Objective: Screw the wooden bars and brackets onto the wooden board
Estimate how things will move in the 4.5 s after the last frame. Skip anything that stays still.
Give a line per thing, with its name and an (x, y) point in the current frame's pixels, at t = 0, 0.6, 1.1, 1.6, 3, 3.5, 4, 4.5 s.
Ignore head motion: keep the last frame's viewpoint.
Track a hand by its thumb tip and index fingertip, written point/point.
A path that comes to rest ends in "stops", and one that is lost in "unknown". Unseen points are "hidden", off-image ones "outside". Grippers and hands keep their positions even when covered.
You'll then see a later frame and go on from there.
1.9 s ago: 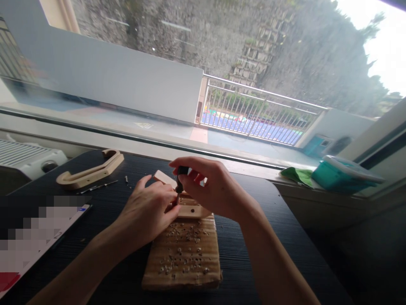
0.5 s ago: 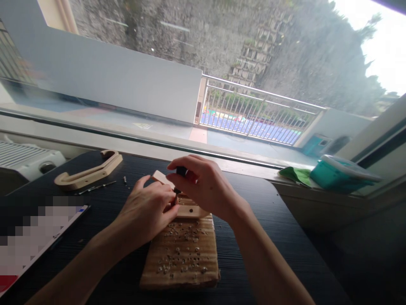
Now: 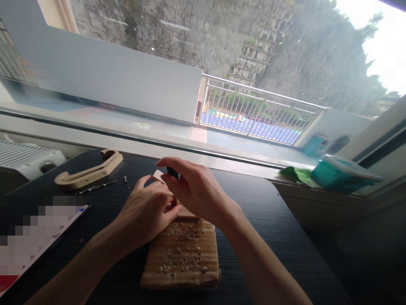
right hand: (167, 178)/(155, 167) (175, 183)/(162, 165) (172, 182)/(164, 169) (168, 184)/(159, 169) (174, 182)/(164, 174) (171, 182)/(162, 171) (170, 181)/(161, 168) (170, 183)/(161, 167)

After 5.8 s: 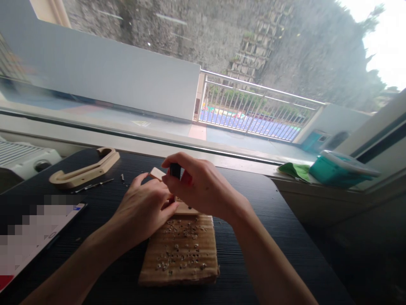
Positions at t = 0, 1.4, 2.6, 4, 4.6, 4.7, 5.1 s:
small black-handled screwdriver: (175, 174) (183, 173) (177, 184) (175, 180) (177, 184) (178, 181) (173, 182)
left hand: (177, 201)/(175, 205) (177, 200)/(172, 207) (174, 201)/(172, 205) (171, 203)/(168, 213) stops
right hand: (166, 177)/(162, 171) (168, 172)/(168, 171) (176, 193)/(174, 192) (176, 188)/(175, 191) (183, 187)/(183, 191) (182, 185)/(185, 191) (177, 188)/(171, 195)

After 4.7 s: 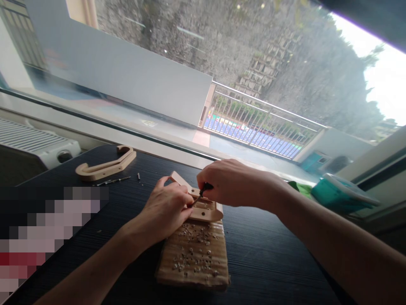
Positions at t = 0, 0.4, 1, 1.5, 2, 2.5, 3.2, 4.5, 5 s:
small black-handled screwdriver: (205, 188) (202, 188) (203, 188) (202, 188) (202, 187) (203, 187) (205, 186) (197, 182) (203, 184)
right hand: (209, 192)/(210, 198) (207, 195)/(199, 200) (205, 195)/(203, 200) (207, 193)/(206, 199) (207, 192)/(200, 197) (204, 194)/(199, 199) (202, 194)/(203, 190) (196, 185)/(198, 186) (203, 189)/(202, 191)

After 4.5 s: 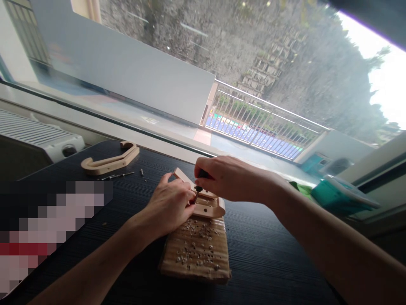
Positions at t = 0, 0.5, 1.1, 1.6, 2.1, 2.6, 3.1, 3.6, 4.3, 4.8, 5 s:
small black-handled screwdriver: (202, 178) (207, 181) (209, 181) (208, 184) (209, 185) (209, 183) (208, 183) (210, 185) (208, 186) (206, 185) (208, 182)
right hand: (202, 180)/(203, 182) (208, 185)/(207, 187) (204, 183)/(208, 192) (213, 188)/(208, 194) (215, 189)/(207, 193) (214, 189)/(207, 189) (212, 189)/(206, 192) (212, 190)/(206, 189) (211, 191)/(210, 195) (208, 191)/(205, 194) (203, 190)/(207, 192)

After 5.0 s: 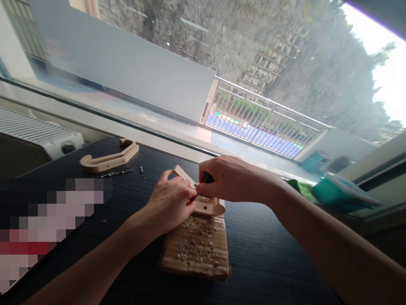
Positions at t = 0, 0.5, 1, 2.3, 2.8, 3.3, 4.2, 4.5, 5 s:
right hand: (202, 187)/(206, 189) (200, 182)/(206, 188) (202, 188)/(205, 191) (212, 190)/(206, 189) (213, 187)/(209, 185) (211, 187)/(207, 185) (203, 183)/(207, 187) (214, 184)/(208, 184) (213, 185)/(205, 184)

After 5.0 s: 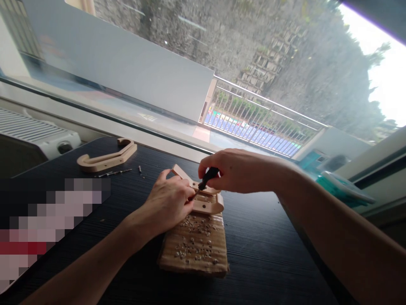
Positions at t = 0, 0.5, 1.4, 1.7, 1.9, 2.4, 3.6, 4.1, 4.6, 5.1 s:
right hand: (211, 183)/(204, 183) (212, 183)/(205, 181) (200, 177)/(206, 180) (208, 182)/(204, 183) (201, 181)/(205, 184) (206, 180)/(210, 184) (205, 183)/(208, 186) (209, 188)/(204, 195) (211, 185)/(203, 190) (210, 184)/(203, 188)

